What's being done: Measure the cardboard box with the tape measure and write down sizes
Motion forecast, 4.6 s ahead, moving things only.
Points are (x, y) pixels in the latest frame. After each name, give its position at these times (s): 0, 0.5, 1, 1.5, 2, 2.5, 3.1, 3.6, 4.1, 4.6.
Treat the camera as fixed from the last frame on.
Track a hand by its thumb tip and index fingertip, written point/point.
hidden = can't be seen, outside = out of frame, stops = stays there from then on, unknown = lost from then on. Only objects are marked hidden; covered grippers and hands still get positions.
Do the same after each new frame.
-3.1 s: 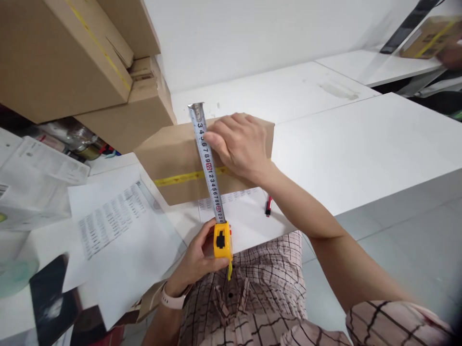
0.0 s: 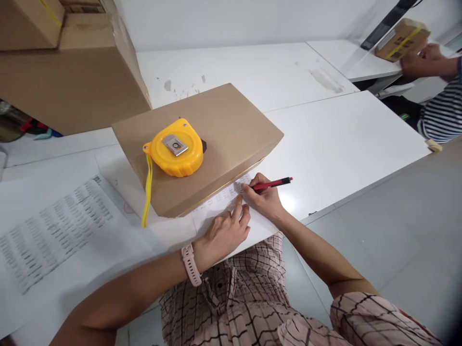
yellow tape measure: (176, 149) (176, 149) (176, 149) (176, 149) (176, 149) (176, 149) (176, 149) (176, 149) (180, 150) (246, 183)
red and black pen: (269, 185) (267, 186) (267, 185) (268, 185) (269, 184) (270, 184) (270, 184) (277, 201) (269, 210) (269, 210)
left hand: (245, 225)/(245, 206) (245, 225)/(245, 206) (246, 225)/(245, 205) (246, 224)/(245, 206) (246, 225)/(244, 206) (245, 224)/(245, 205) (245, 224)/(245, 205) (243, 225)/(245, 206) (201, 165)/(172, 123) (280, 188)/(234, 153)
right hand: (242, 184)/(253, 191) (241, 184)/(252, 192) (242, 185)/(254, 192) (243, 185)/(254, 192) (244, 185)/(255, 192) (244, 184)/(255, 191) (245, 184)/(256, 191) (264, 185)/(259, 182) (270, 186)/(265, 176) (337, 152)/(294, 154)

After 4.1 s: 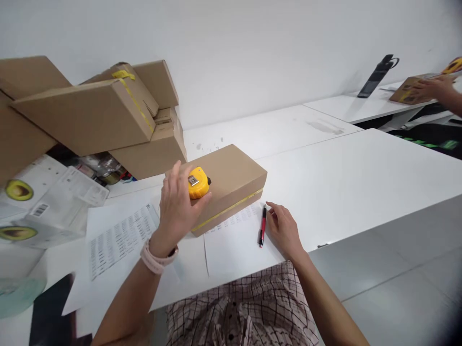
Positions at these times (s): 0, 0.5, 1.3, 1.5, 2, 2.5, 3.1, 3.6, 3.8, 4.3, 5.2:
yellow tape measure: (197, 183) (218, 191) (153, 192) (153, 189) (154, 189) (161, 207) (261, 230) (259, 231) (212, 258) (155, 206) (235, 256)
cardboard box with yellow tape: (220, 185) (220, 185) (220, 185) (220, 185) (220, 185) (220, 185) (220, 185) (220, 185) (220, 185) (215, 183) (213, 174)
left hand: (208, 191)/(194, 170) (229, 194)/(219, 182) (147, 189)/(152, 189) (150, 185)/(155, 186) (151, 187)/(157, 187) (152, 216)/(164, 215) (255, 231)/(260, 224) (258, 236)/(260, 227) (222, 269)/(208, 236) (155, 206)/(155, 198) (235, 257)/(235, 238)
right hand: (271, 214)/(265, 205) (261, 179)/(246, 181) (238, 156)/(239, 162) (240, 155)/(238, 163) (239, 157)/(252, 160) (236, 146)/(248, 149) (202, 154)/(210, 155) (210, 145)/(213, 148) (243, 119)/(239, 135) (248, 152)/(247, 155) (232, 137)/(216, 129)

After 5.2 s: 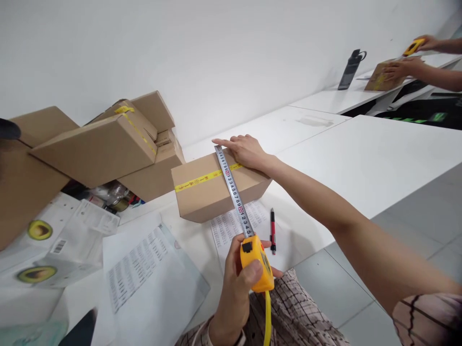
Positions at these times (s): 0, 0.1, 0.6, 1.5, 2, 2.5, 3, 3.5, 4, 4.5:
yellow tape measure: (256, 262) (258, 264) (288, 267) (252, 282) (254, 283) (262, 293) (255, 281) (193, 195) (189, 196) (189, 196)
cardboard box with yellow tape: (219, 184) (218, 184) (216, 185) (221, 200) (211, 195) stops
red and black pen: (273, 231) (273, 231) (273, 231) (273, 231) (273, 231) (273, 231) (273, 230) (283, 228) (304, 221) (283, 212)
left hand: (258, 258)/(253, 241) (260, 258)/(254, 241) (301, 266)/(279, 243) (266, 294)/(244, 262) (268, 295)/(245, 261) (276, 305)/(253, 264) (267, 293)/(231, 257) (202, 198)/(188, 181) (264, 244)/(262, 236) (265, 249)/(266, 235)
right hand: (232, 146)/(214, 141) (231, 147)/(214, 144) (231, 150)/(215, 151) (234, 166)/(238, 158) (240, 187)/(236, 180) (275, 177)/(268, 181) (265, 225)/(269, 217) (284, 222)/(273, 219) (288, 209)/(286, 211) (256, 215)/(265, 218)

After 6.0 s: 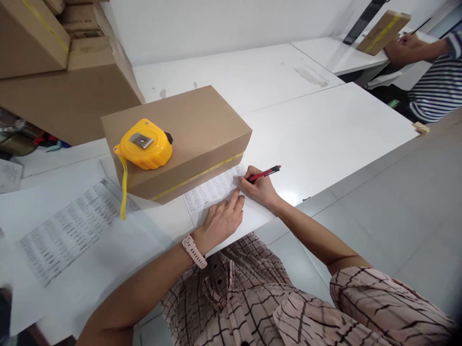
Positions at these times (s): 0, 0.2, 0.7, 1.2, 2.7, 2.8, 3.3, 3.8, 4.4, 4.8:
yellow tape measure: (145, 145) (145, 145) (145, 145) (145, 145) (146, 141) (146, 143) (197, 181) (125, 172) (91, 160) (91, 161)
red and black pen: (262, 174) (263, 173) (262, 173) (262, 173) (285, 200) stops
left hand: (240, 210)/(242, 197) (240, 210)/(241, 197) (240, 210)/(241, 197) (239, 210)/(242, 197) (175, 165)/(140, 128) (172, 162)/(120, 117) (209, 192)/(195, 163) (92, 184)/(100, 149) (48, 146)/(76, 152) (50, 147)/(81, 151)
right hand: (239, 179)/(249, 183) (240, 178)/(250, 182) (240, 178)/(250, 183) (240, 177)/(251, 182) (276, 170)/(268, 161) (275, 169)/(268, 162) (269, 180)/(249, 172) (256, 91)/(253, 101) (219, 107)/(222, 114) (219, 108)/(232, 119)

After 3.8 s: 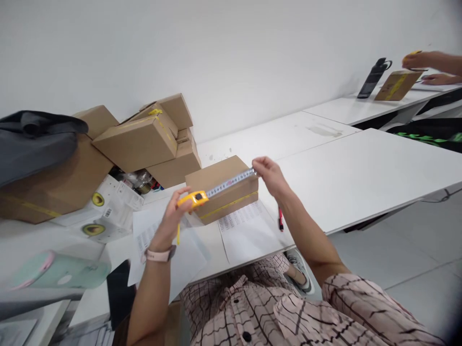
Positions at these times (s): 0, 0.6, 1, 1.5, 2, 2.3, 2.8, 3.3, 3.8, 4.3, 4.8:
yellow tape measure: (193, 200) (178, 194) (178, 195) (207, 217) (245, 221) (243, 217) (237, 211) (233, 210) (193, 226) (187, 202) (234, 223)
left hand: (192, 200)/(191, 189) (174, 188)/(178, 190) (175, 188)/(179, 190) (205, 220)/(206, 206) (234, 212)/(239, 212) (232, 207)/(235, 207) (227, 200)/(232, 201) (225, 204)/(229, 202) (194, 224)/(187, 214) (195, 204)/(184, 191) (239, 226)/(231, 213)
right hand: (251, 164)/(253, 166) (241, 166)/(244, 169) (241, 167)/(249, 172) (235, 149)/(237, 154) (210, 163)/(218, 168) (211, 163)/(218, 167) (211, 162)/(217, 167) (210, 154)/(215, 161) (252, 173)/(250, 168) (237, 155)/(237, 160) (226, 149)/(233, 158)

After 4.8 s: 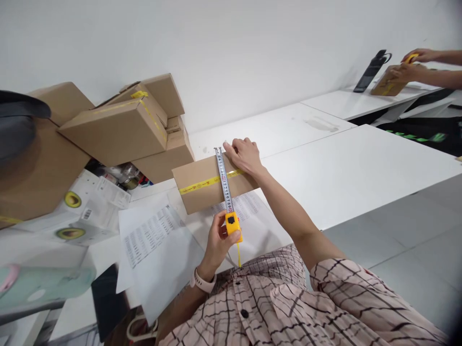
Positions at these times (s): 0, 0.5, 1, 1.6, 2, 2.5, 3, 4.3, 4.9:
yellow tape measure: (232, 225) (247, 224) (238, 240) (240, 251) (247, 259) (205, 215) (192, 191) stops
red and black pen: (276, 223) (276, 223) (276, 223) (276, 223) (282, 215) (287, 210) (292, 209) (274, 212) (274, 212)
left hand: (240, 230)/(230, 214) (256, 232)/(241, 214) (249, 249)/(235, 226) (247, 265)/(237, 237) (255, 276)/(241, 238) (222, 233)/(200, 208) (235, 217)/(232, 202) (265, 250)/(268, 232) (264, 249)/(267, 232)
right hand: (224, 144)/(232, 154) (218, 148)/(230, 152) (219, 145)/(231, 153) (255, 179)/(245, 177) (265, 215)/(270, 221) (286, 212)/(290, 210) (292, 204)/(286, 199) (257, 210)/(265, 217) (257, 211)/(265, 217)

